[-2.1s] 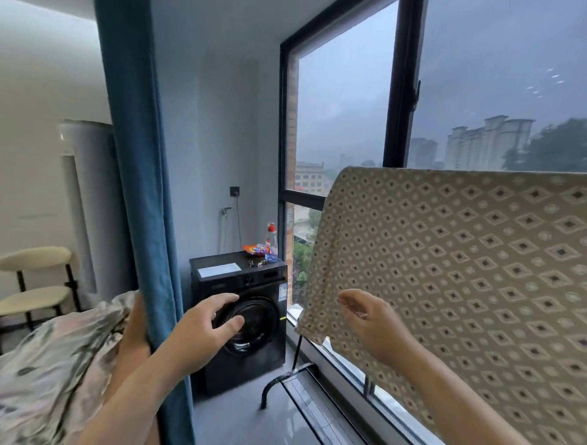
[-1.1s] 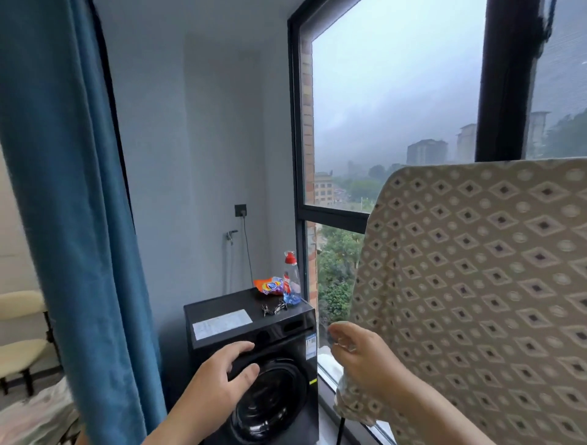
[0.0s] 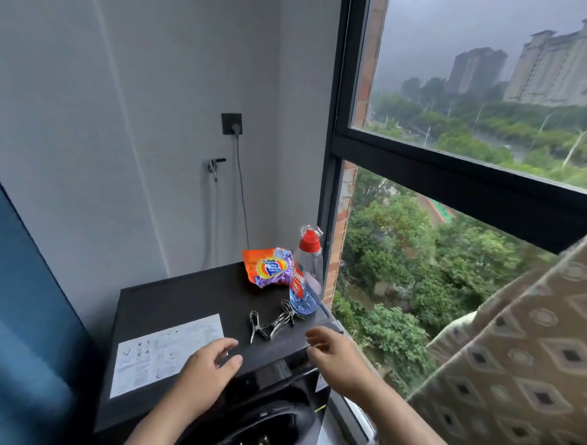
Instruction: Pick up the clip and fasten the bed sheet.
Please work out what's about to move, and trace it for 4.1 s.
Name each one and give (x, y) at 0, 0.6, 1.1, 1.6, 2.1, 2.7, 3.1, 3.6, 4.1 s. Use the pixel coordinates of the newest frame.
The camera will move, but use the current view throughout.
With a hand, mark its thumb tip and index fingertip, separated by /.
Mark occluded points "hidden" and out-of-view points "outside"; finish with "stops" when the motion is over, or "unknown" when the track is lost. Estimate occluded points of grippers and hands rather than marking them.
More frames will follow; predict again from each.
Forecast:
metal clothes clip: (256, 327) (256, 327) (237, 320) (238, 325) (253, 301) (559, 400) hidden hidden hidden
metal clothes clip: (279, 322) (279, 322) (277, 318) (273, 323) (295, 310) outside hidden hidden hidden
left hand: (243, 358)/(243, 346) (261, 332)/(251, 337) (220, 316)/(220, 317) (230, 335)/(223, 325) (242, 308)/(241, 292) (534, 415)/(526, 351) unknown
right hand: (310, 350)/(301, 335) (287, 332)/(288, 331) (270, 311)/(282, 327) (261, 324)/(281, 329) (298, 316)/(308, 302) outside unknown

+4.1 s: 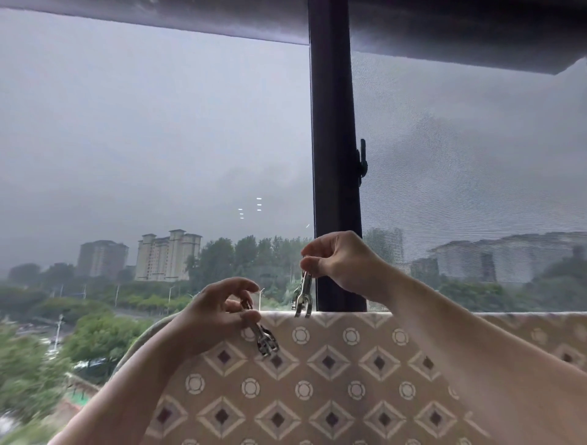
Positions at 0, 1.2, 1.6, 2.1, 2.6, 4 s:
metal clothes clip: (260, 332) (256, 329) (340, 334) outside outside outside
metal clothes clip: (304, 294) (288, 313) hidden hidden hidden hidden
left hand: (258, 317)/(261, 293) (260, 306)/(261, 283) (337, 321)/(321, 310) outside outside outside
right hand: (300, 265)/(301, 260) (314, 284)/(312, 289) (413, 303)/(406, 307) outside unknown

